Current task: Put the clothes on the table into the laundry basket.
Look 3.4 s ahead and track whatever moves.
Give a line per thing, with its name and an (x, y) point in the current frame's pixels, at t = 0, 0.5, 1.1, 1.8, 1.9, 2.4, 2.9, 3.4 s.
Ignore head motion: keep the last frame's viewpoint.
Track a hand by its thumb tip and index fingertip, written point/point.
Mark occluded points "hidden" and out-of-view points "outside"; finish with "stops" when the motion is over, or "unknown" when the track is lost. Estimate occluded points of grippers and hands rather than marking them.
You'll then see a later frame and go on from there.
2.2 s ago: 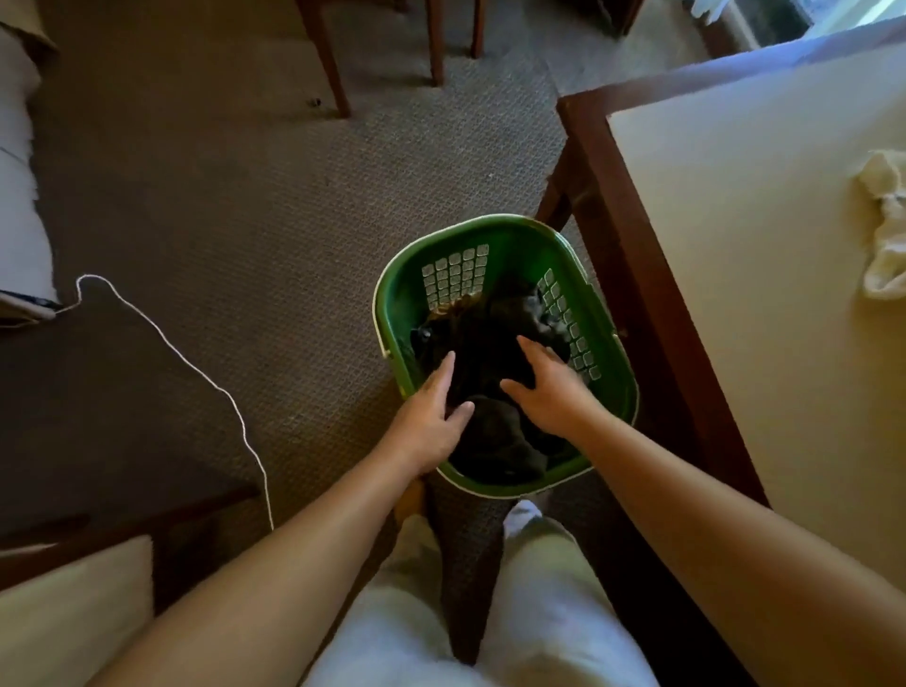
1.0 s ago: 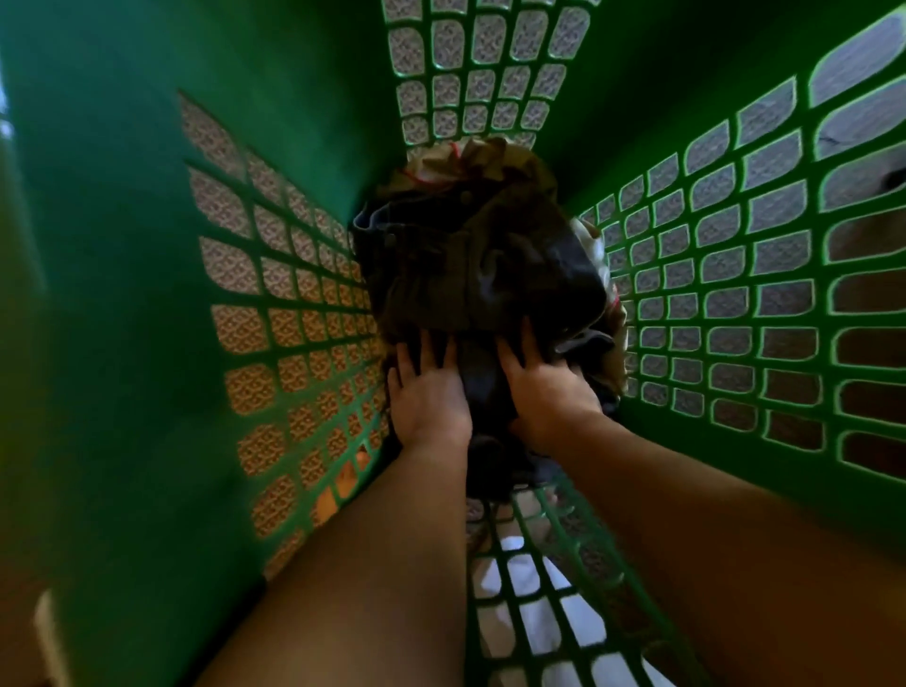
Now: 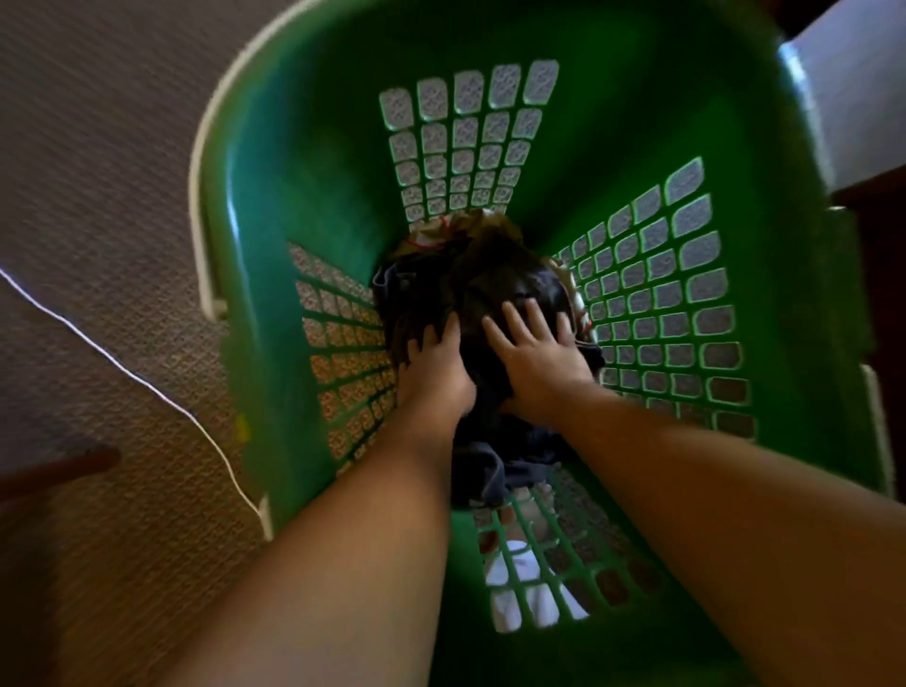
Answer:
left hand: (456, 377)/(450, 309) (536, 396)/(552, 249) unknown
right hand: (499, 397)/(487, 310) (633, 484)/(690, 300) unknown

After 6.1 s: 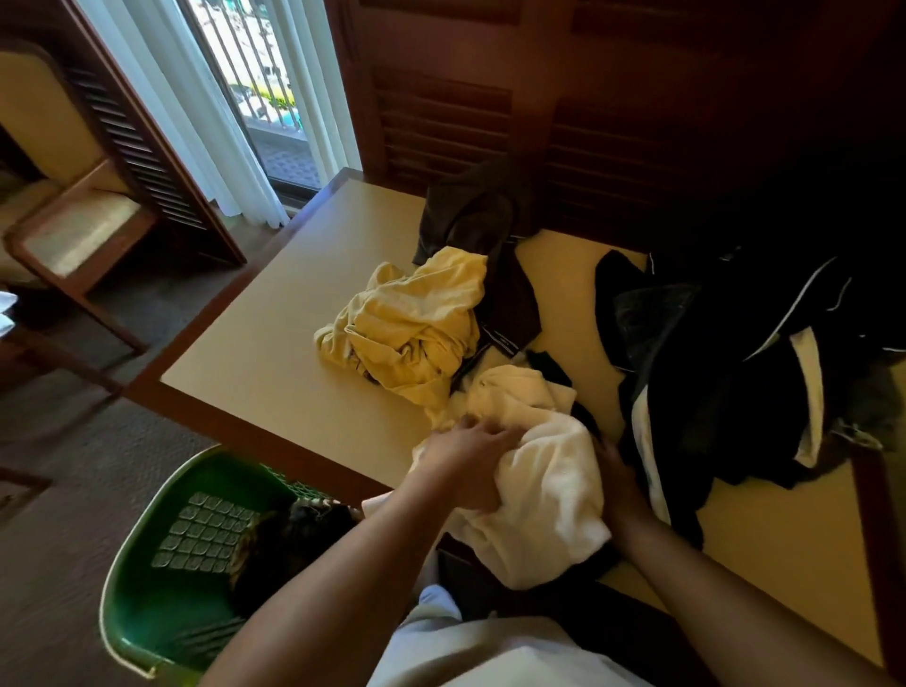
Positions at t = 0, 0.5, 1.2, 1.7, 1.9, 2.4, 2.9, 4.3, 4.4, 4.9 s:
cream white garment: (531, 475) (419, 508) (177, 575) (225, 541) (241, 517) (283, 582) stops
dark teal and black clothing: (573, 404) (498, 448) (311, 541) (303, 592) (324, 600) stops
yellow shirt: (411, 323) (411, 323) (411, 323) (411, 323) (411, 323) (411, 323) (411, 323) (362, 340) (359, 350) (304, 394)
dark garment with striped cuffs: (488, 248) (488, 248) (488, 248) (488, 248) (488, 248) (488, 248) (488, 248) (482, 353) (483, 360) (454, 396)
left hand: (498, 509)/(529, 433) (376, 563)/(381, 490) (54, 682)/(48, 618) (94, 646)/(68, 594) (104, 612)/(79, 570) (169, 566)/(170, 515) (293, 451)/(298, 402) (386, 342)/(358, 302) (379, 357)/(354, 307) (269, 405)/(278, 353)
right hand: (565, 466)/(567, 441) (493, 515)/(489, 473) (226, 611)/(246, 543) (211, 628)/(239, 575) (203, 618)/(235, 560) (217, 586)/(246, 530) (309, 470)/(335, 426) (432, 312)/(453, 245) (432, 326)/(449, 258) (405, 371)/(402, 331)

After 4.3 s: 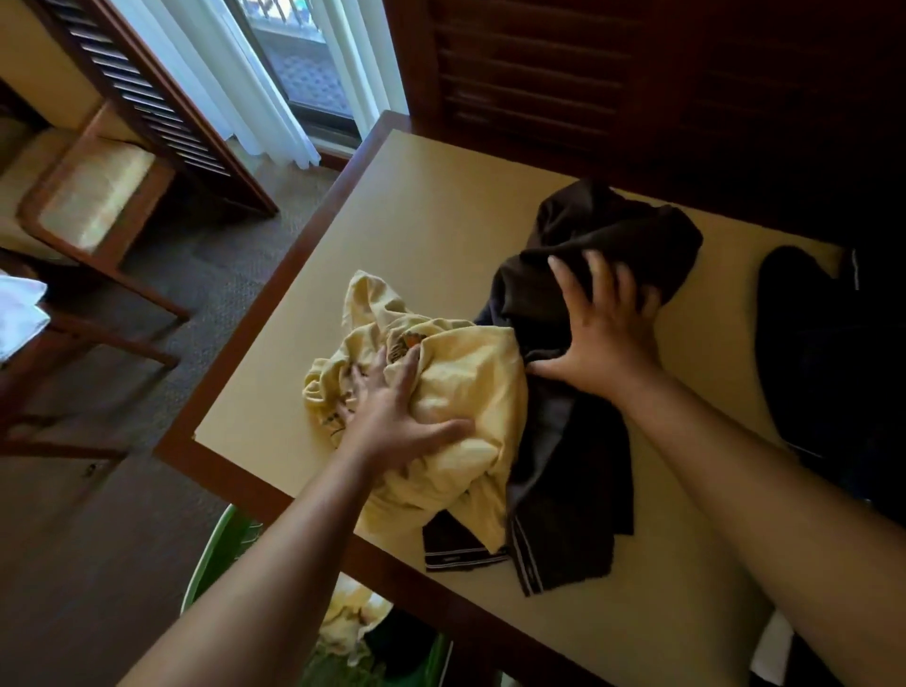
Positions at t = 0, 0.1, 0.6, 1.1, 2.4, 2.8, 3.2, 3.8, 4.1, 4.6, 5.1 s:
yellow shirt: (432, 404) (427, 411) (363, 482) outside outside outside outside outside outside hidden hidden
dark garment with striped cuffs: (573, 375) (572, 381) (531, 443) (361, 561) outside outside outside outside hidden hidden hidden
black jacket with white piping: (835, 595) (835, 595) (835, 595) (835, 595) (835, 595) (835, 595) (835, 595) (835, 595) (835, 595) (835, 595) outside
left hand: (468, 424)/(422, 346) (456, 433)/(417, 350) (322, 505)/(326, 429) outside outside outside outside outside outside outside outside
right hand: (527, 367)/(558, 266) (524, 380)/(546, 274) (489, 446)/(482, 386) (287, 682)/(287, 629) outside outside outside outside outside outside outside

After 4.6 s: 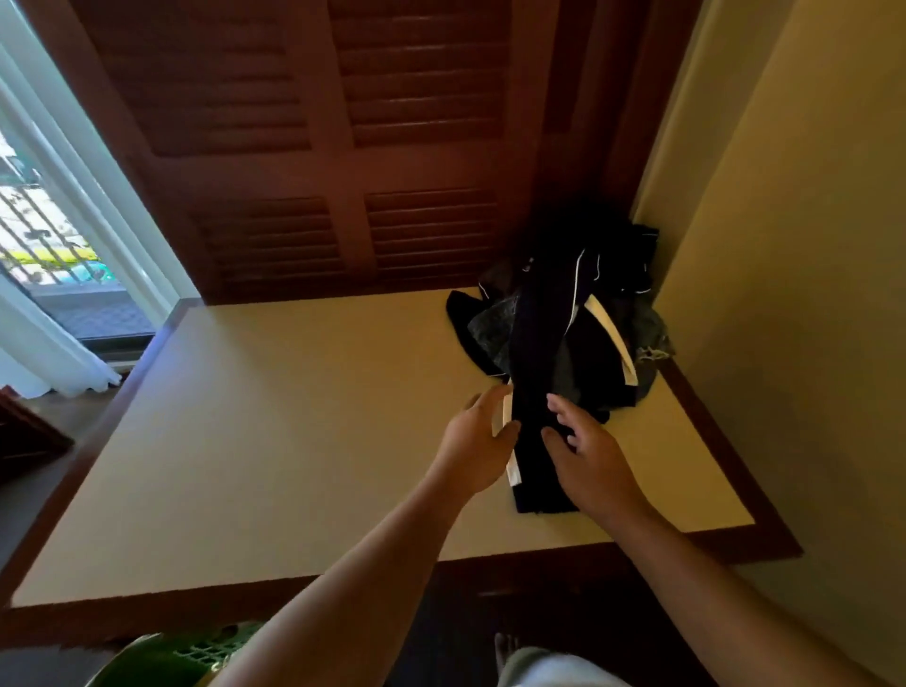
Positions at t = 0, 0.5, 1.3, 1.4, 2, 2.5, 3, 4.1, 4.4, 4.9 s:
black jacket with white piping: (566, 340) (591, 313) (590, 283) (586, 293) (582, 311) (564, 340) (535, 380) (446, 422) (423, 438) (136, 597)
blue jeans: (495, 326) (495, 326) (495, 326) (495, 326) (495, 326) (495, 326) (495, 326) (556, 350) (528, 365) (300, 519)
left hand: (515, 422)/(510, 383) (573, 345)/(567, 333) (538, 283)/(503, 250) (549, 273)/(509, 255) (566, 339)/(554, 303) (545, 363)/(544, 286) (511, 387)/(494, 358) (420, 418)/(392, 408) (398, 429)/(367, 419) (173, 619)/(132, 624)
right hand: (547, 426)/(548, 393) (611, 325)/(613, 305) (587, 273)/(594, 236) (583, 288)/(605, 235) (595, 305)/(573, 274) (569, 290)/(563, 301) (569, 322)/(587, 295) (558, 337)/(562, 324) (526, 321)/(531, 309) (283, 478)/(281, 458)

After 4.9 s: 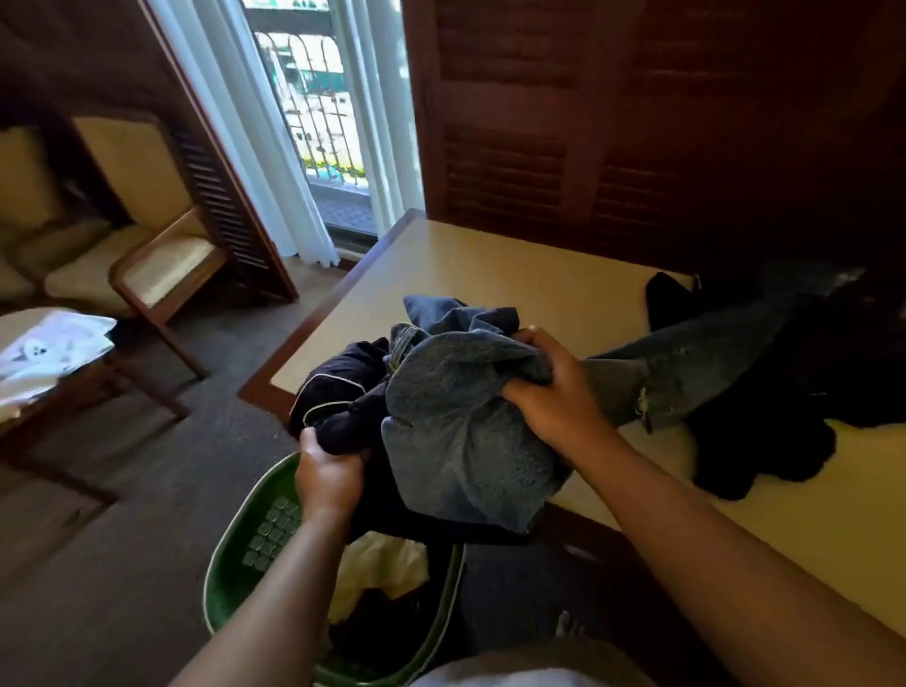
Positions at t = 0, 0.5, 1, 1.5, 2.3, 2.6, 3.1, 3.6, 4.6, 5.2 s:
black jacket with white piping: (351, 418) (249, 544) (277, 584) stops
blue jeans: (481, 418) (346, 556) (340, 599) (326, 614) (501, 506) (472, 497) (351, 578) stops
left hand: (366, 447)/(342, 435) (224, 585)/(182, 583) (212, 603)/(218, 579) (182, 624)/(196, 597) (448, 496)/(455, 471) (383, 500)/(388, 478) (270, 589)/(274, 567) (253, 598)/(254, 578) (356, 593)/(309, 571) (347, 603)/(302, 578)
right hand: (495, 376)/(499, 359) (337, 525)/(333, 507) (307, 581)/(306, 562) (303, 579)/(288, 529) (526, 489)/(575, 455) (522, 443)/(568, 430) (345, 552)/(350, 501) (310, 588)/(303, 541) (378, 570)/(318, 547) (371, 575)/(327, 550)

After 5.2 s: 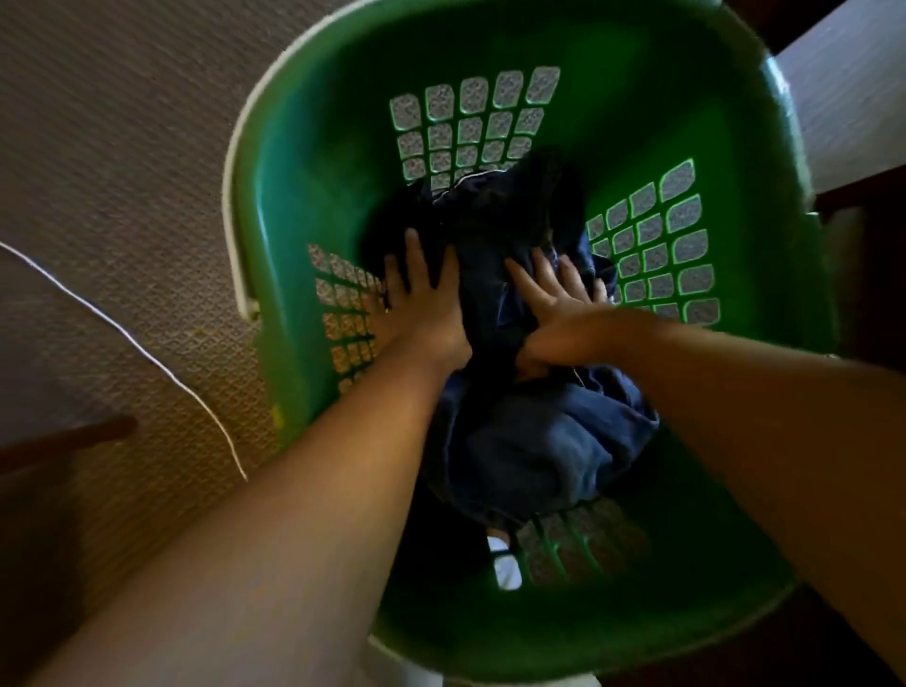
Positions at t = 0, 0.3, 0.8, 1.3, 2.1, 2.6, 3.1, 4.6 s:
left hand: (458, 348)/(447, 244) (488, 456)/(448, 351) (465, 415)/(458, 342) (526, 433)/(510, 332) unknown
right hand: (520, 371)/(510, 257) (528, 452)/(530, 298) (538, 403)/(523, 310) (573, 452)/(624, 341) unknown

